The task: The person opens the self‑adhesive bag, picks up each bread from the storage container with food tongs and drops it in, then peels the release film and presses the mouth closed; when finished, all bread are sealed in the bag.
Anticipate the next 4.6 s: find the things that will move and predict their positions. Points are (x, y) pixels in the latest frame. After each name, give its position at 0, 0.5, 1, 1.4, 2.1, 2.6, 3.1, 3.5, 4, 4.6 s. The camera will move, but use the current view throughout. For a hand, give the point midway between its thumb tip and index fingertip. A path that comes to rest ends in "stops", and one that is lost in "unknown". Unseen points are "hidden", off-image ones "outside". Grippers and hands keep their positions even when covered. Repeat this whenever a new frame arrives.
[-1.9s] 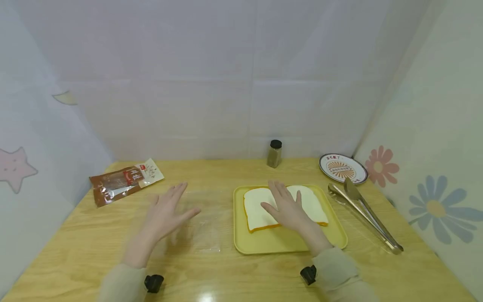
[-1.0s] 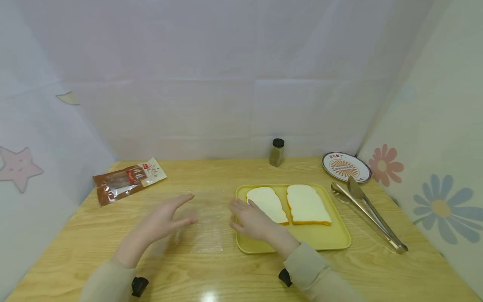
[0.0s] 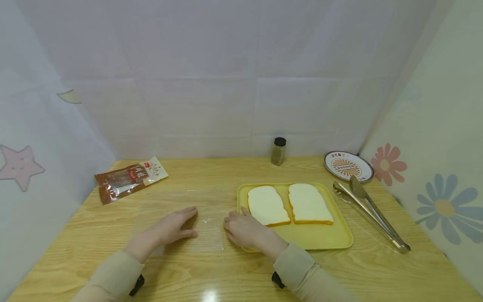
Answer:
left hand: (191, 222) (190, 223) (189, 224) (188, 222) (180, 211) (179, 214) (177, 214) stops
right hand: (220, 232) (220, 232) (219, 232) (217, 232) (218, 233) (210, 227) (199, 224) (200, 226) (205, 216) (262, 193)

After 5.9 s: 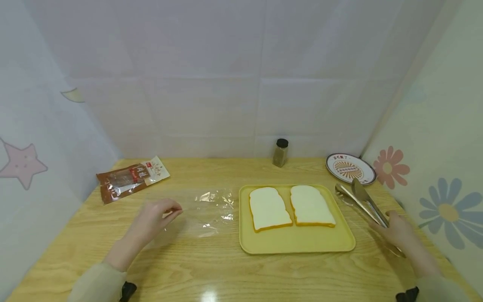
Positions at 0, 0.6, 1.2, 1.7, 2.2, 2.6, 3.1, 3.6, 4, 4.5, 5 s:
metal food tongs: (370, 212) (369, 212) (371, 208) (374, 209) (370, 213) (364, 229) (364, 249) (358, 260) (350, 256) (342, 249) (336, 241)
right hand: (373, 217) (367, 219) (372, 214) (370, 214) (365, 223) (360, 241) (366, 267) (360, 278) (350, 274) (345, 268) (334, 255)

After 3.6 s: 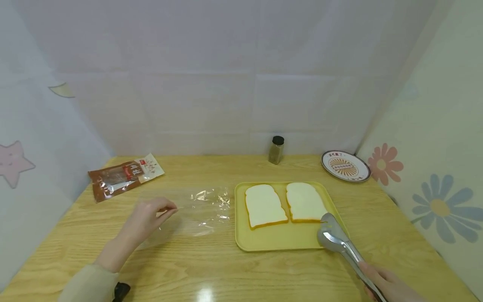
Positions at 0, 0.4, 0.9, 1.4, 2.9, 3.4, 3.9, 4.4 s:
metal food tongs: (353, 257) (345, 253) (338, 246) (332, 238) (333, 234) (338, 229) (318, 226) (292, 225)
slice of white bread: (306, 202) (306, 202) (306, 202) (306, 201) (308, 201) (305, 196) (278, 201) (247, 210)
right hand: (355, 274) (345, 270) (341, 265) (330, 251) (327, 241) (335, 239) (318, 235) (292, 231)

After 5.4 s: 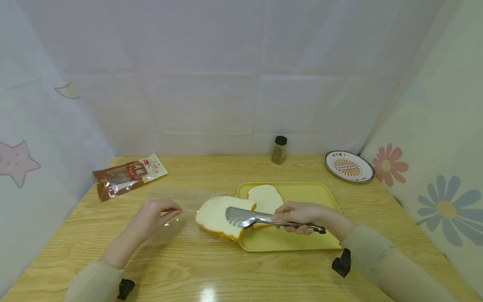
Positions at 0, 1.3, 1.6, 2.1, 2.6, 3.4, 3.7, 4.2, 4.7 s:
metal food tongs: (270, 221) (245, 219) (242, 218) (233, 219) (227, 216) (221, 211) (221, 214) (219, 213) (217, 212)
slice of white bread: (225, 216) (200, 219) (199, 218) (190, 220) (186, 216) (182, 213) (181, 216) stops
right hand: (270, 225) (243, 223) (243, 223) (233, 223) (227, 220) (221, 213) (220, 215) (218, 216) (215, 215)

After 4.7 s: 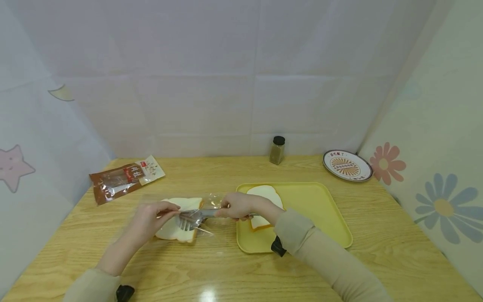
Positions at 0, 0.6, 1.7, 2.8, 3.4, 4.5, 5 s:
metal food tongs: (216, 214) (217, 211) (220, 209) (221, 208) (224, 210) (254, 208) (282, 216)
right hand: (214, 217) (220, 216) (219, 208) (219, 211) (221, 210) (253, 216) (281, 224)

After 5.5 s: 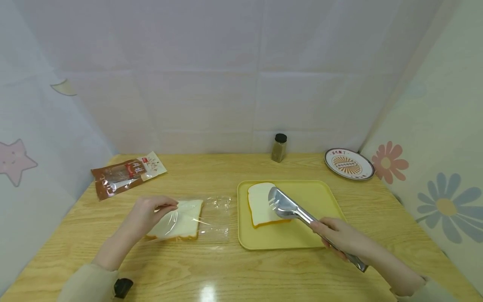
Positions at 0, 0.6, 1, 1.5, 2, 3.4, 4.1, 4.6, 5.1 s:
metal food tongs: (308, 220) (323, 243) (320, 252) (312, 250) (303, 245) (292, 234) (301, 227) (309, 225) (310, 221)
right hand: (308, 231) (321, 254) (320, 266) (311, 262) (299, 255) (285, 240) (297, 234) (305, 231) (310, 226)

